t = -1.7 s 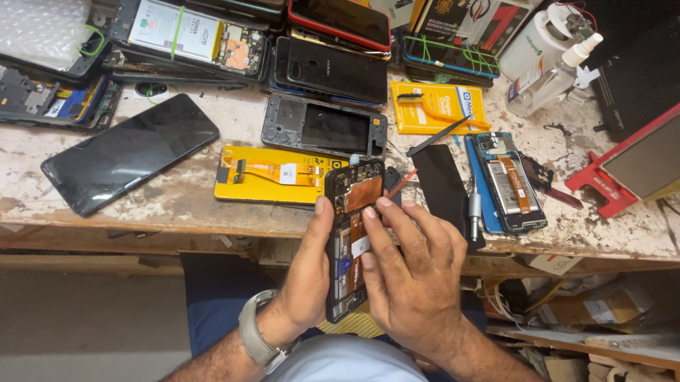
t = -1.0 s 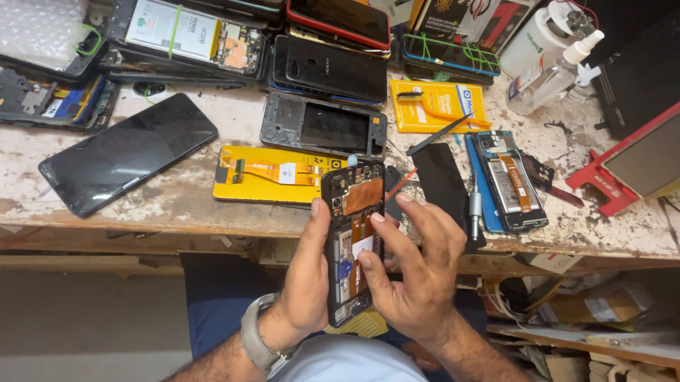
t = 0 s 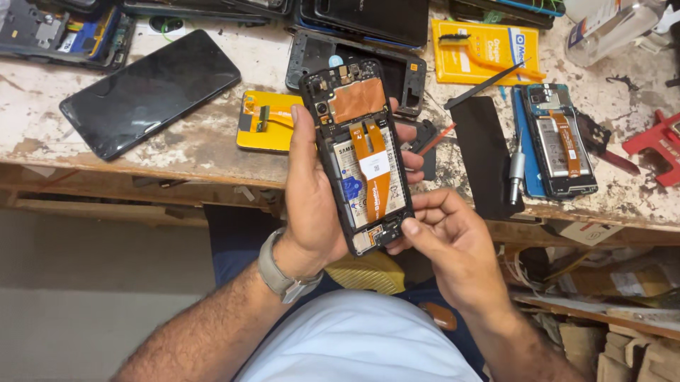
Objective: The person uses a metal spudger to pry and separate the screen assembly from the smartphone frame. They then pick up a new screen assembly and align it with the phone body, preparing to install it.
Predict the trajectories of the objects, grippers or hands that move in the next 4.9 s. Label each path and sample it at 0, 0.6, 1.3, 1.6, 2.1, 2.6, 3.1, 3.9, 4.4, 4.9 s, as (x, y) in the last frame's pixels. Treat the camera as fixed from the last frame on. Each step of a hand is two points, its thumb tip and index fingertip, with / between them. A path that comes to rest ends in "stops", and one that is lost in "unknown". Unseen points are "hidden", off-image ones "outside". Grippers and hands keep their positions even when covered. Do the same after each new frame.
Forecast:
opened black smartphone with exposed battery and orange flex cables: (359, 157) (357, 160) (356, 160) (360, 171) (370, 193) (377, 194) (379, 195) (383, 198) (387, 195) (389, 196)
left hand: (287, 113)/(389, 102) (296, 116)/(387, 103) (302, 122)/(404, 134) (301, 131)/(396, 128) (315, 151)/(404, 139) (333, 153)/(410, 149) (338, 151)/(412, 147) (344, 159)/(413, 162) (339, 158)/(413, 152) (343, 159)/(413, 155)
right hand: (410, 222)/(406, 205) (405, 221)/(399, 215) (394, 231)/(383, 234) (393, 243)/(381, 238) (375, 216)/(401, 164) (377, 219)/(395, 161) (380, 219)/(396, 162) (392, 204)/(400, 164) (385, 206)/(394, 170) (386, 209)/(394, 173)

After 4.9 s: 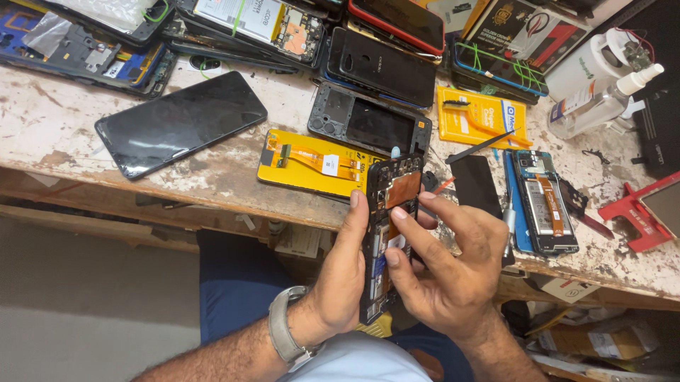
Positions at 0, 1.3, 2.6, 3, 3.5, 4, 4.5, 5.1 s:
opened black smartphone with exposed battery and orange flex cables: (391, 237) (382, 238) (360, 195) stops
left hand: (350, 197)/(414, 199) (338, 193)/(409, 186) (306, 140)/(389, 152) (307, 142)/(385, 155) (306, 139)/(385, 153) (308, 140)/(387, 154) (305, 141)/(383, 154) (310, 136)/(389, 152)
right hand: (387, 249)/(399, 215) (406, 238)/(417, 206) (390, 273)/(393, 256) (387, 274)/(389, 260) (386, 273)/(402, 244) (387, 273)/(394, 252) (384, 273)/(384, 255) (389, 269)/(401, 246)

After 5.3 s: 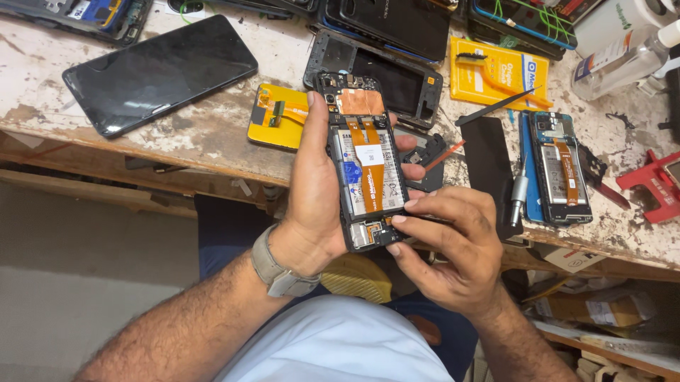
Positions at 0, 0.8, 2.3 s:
opened black smartphone with exposed battery and orange flex cables: (362, 161) (362, 159) (382, 196)
left hand: (305, 98)/(392, 115) (308, 100)/(390, 115) (338, 145)/(423, 151)
right hand: (390, 240)/(397, 220) (389, 242)/(387, 224) (393, 207)/(412, 161)

